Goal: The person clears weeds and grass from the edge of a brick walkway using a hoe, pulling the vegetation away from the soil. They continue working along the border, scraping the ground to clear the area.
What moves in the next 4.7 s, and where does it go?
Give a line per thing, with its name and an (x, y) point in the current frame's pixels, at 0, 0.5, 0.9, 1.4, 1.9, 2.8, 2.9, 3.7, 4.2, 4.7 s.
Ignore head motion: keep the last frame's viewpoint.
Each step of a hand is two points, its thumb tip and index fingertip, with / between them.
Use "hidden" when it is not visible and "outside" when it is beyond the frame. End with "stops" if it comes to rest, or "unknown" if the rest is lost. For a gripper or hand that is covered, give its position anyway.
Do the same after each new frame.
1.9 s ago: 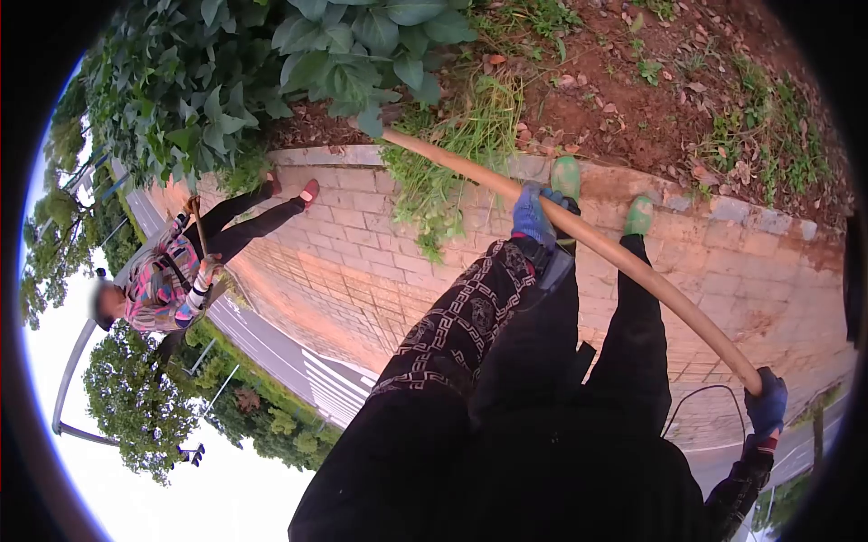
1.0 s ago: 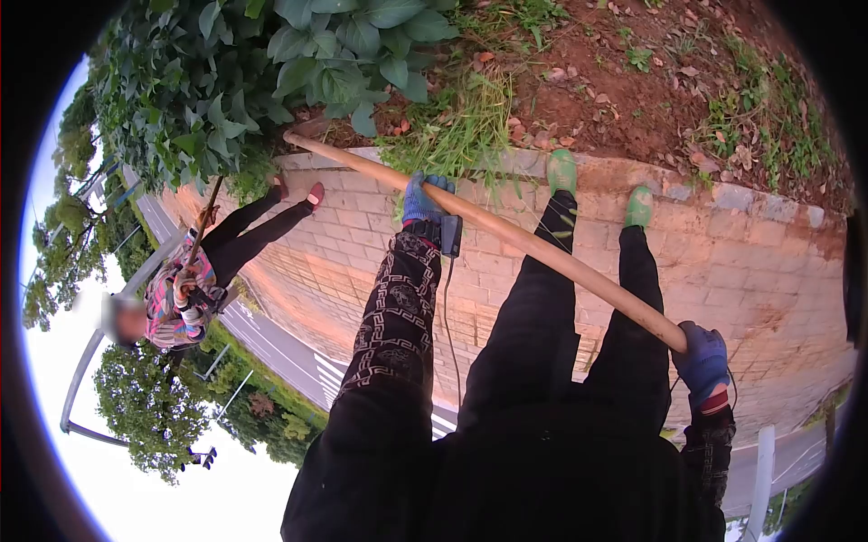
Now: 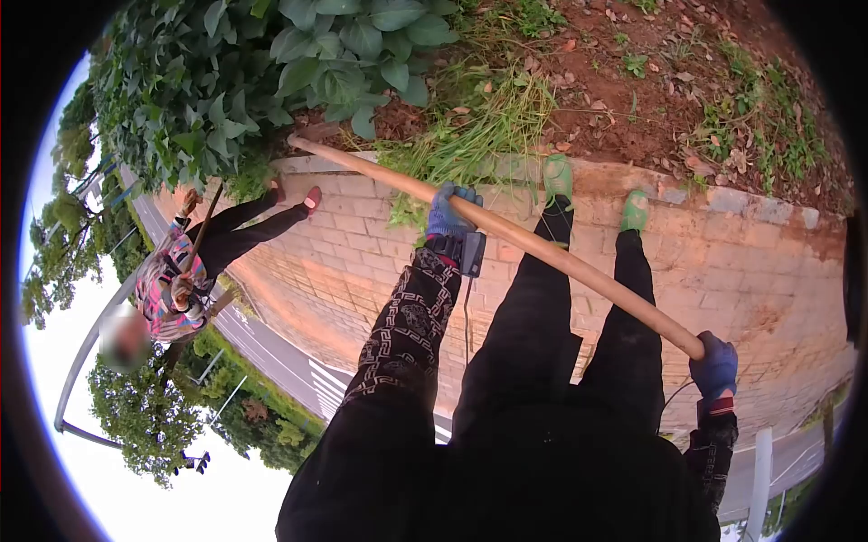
long wooden-handled hoe: (509, 230) (625, 229) (575, 225) (544, 251) (731, 282) (608, 273) (653, 279) (708, 295) (702, 294) (629, 492)
bunch of uprooted grass and weeds: (472, 133) (448, 137) (473, 138) (473, 138) (572, 161) (586, 130) stops
left hand: (457, 184)/(460, 186) (613, 198)/(618, 203) (556, 191)/(556, 193) (468, 192)/(475, 199) (751, 277)/(749, 280) (549, 213)/(553, 220) (616, 230)/(618, 236) (565, 244)/(578, 241) (380, 313)/(390, 305) (377, 382)/(387, 361)
right hand: (701, 354)/(703, 347) (804, 439)/(809, 432) (766, 402)/(768, 398) (711, 368)/(717, 359) unknown

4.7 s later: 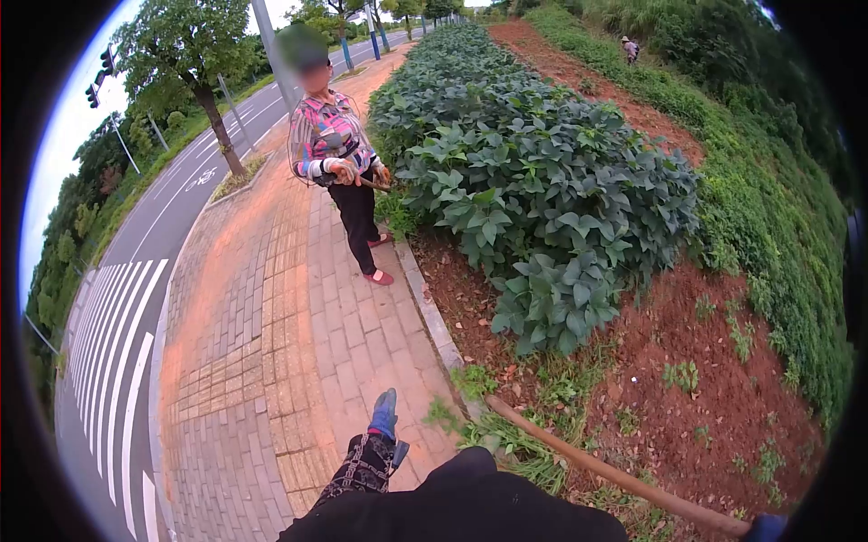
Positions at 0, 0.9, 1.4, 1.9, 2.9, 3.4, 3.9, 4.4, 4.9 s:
long wooden-handled hoe: (610, 474) (616, 486) (616, 497) (608, 532) outside (553, 540) outside outside (567, 532)
left hand: (391, 390)/(385, 392) (467, 411)/(467, 412) (564, 461)/(554, 468) (564, 475)/(564, 483) (572, 492)/(567, 499) (554, 458)/(545, 465) (564, 498)/(555, 504) (547, 467)/(534, 473) (553, 471)/(549, 473)
right hand: (754, 533)/(754, 531) outside/(749, 536) outside outside outside outside outside outside outside

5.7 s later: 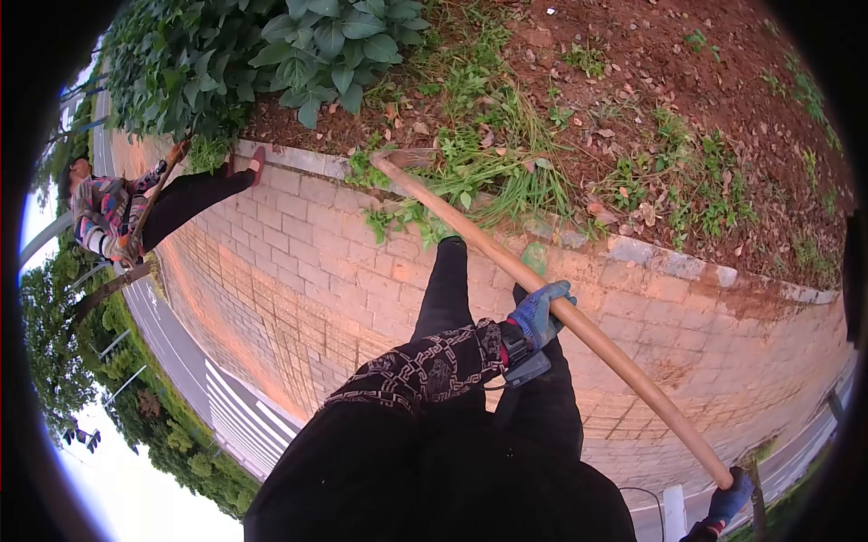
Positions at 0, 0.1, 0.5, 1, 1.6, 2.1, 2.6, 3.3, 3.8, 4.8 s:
long wooden-handled hoe: (567, 313) (575, 317) (592, 310) (579, 302) (565, 305) (560, 304) (526, 284) (527, 218) (539, 236) (563, 275)
left hand: (562, 283)/(561, 286) (574, 288)/(573, 291) (567, 266)/(567, 268) (545, 257)/(546, 259) (488, 241)/(486, 245) (478, 232)/(478, 238) (468, 224)/(473, 223) (479, 181)/(484, 180) unknown
right hand: (727, 479)/(732, 473) (733, 485)/(737, 481) (759, 479)/(763, 474) (789, 455)/(795, 450) unknown

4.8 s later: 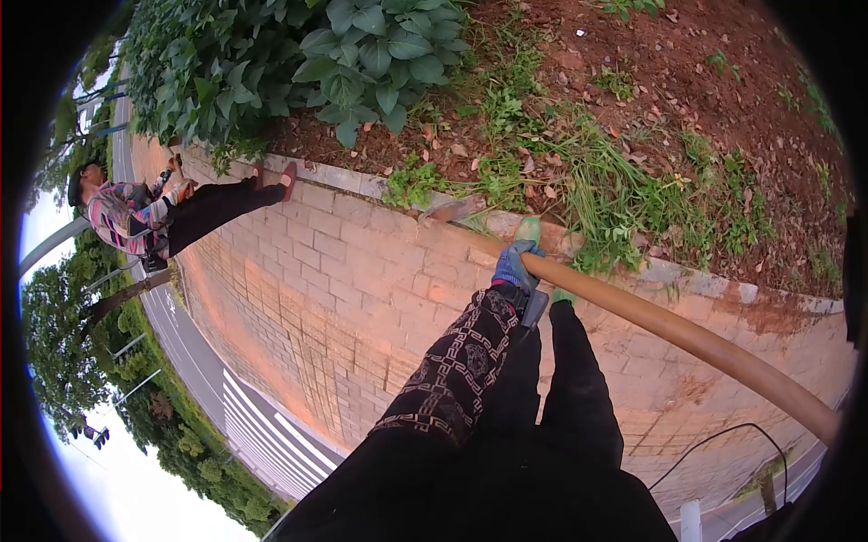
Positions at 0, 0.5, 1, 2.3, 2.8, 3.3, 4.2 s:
long wooden-handled hoe: (624, 305) (539, 293) (464, 251) (597, 287) (532, 302) (631, 306) (617, 325)
left hand: (529, 241)/(531, 242) (497, 248)/(498, 248) (430, 206)/(430, 211) (587, 247)/(586, 250) (471, 231)/(469, 237) (629, 268)/(625, 272) (587, 270)/(585, 274)

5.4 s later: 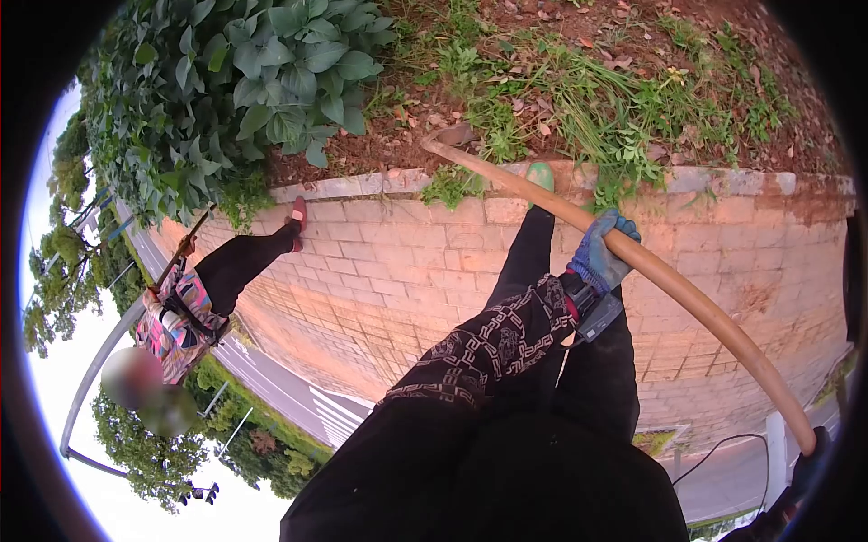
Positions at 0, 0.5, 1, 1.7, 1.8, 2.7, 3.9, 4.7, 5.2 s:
long wooden-handled hoe: (640, 259) (507, 243) (561, 239) (499, 219) (526, 226) (502, 217) (575, 284) (665, 264) (609, 287)
left hand: (609, 215)/(609, 221) (430, 180)/(430, 186) (523, 186)/(523, 189) (431, 155)/(431, 161) (470, 166)/(470, 172) (425, 155)/(427, 160) (526, 239)/(526, 240) (650, 230)/(647, 225) (543, 234)/(545, 235)
right hand: (812, 443)/(814, 436) (676, 359)/(680, 345) (721, 404)/(726, 400) (658, 347)/(662, 341) (683, 375)/(687, 368) (653, 336)/(657, 325) (738, 390)/(740, 384) (793, 416)/(797, 410) (748, 382)/(751, 378)

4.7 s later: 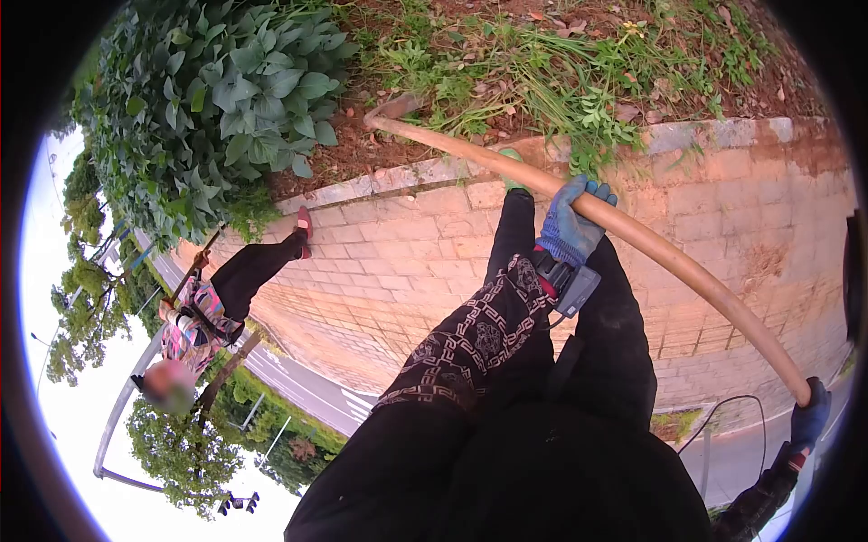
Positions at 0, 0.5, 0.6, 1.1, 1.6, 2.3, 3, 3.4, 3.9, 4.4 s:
long wooden-handled hoe: (613, 220) (554, 252) (582, 245) (651, 227) (511, 256) (535, 229) (482, 170) (431, 150) (498, 226) (428, 139)
left hand: (581, 184)/(581, 180) (488, 208)/(491, 210) (522, 200)/(524, 202) (632, 194)/(632, 194) (454, 208)/(456, 209) (491, 186)/(505, 190) (464, 134)/(466, 137) (389, 91)/(394, 98) (501, 211)/(504, 215) (404, 92)/(407, 95)
right hand: (806, 394)/(809, 386) (745, 352)/(747, 347) (770, 366)/(772, 359) (813, 432)/(820, 417) (712, 386)/(716, 375) (731, 401)/(730, 394) (659, 390)/(661, 385) (583, 324)/(589, 310) (665, 450)/(666, 447) (578, 327)/(588, 323)

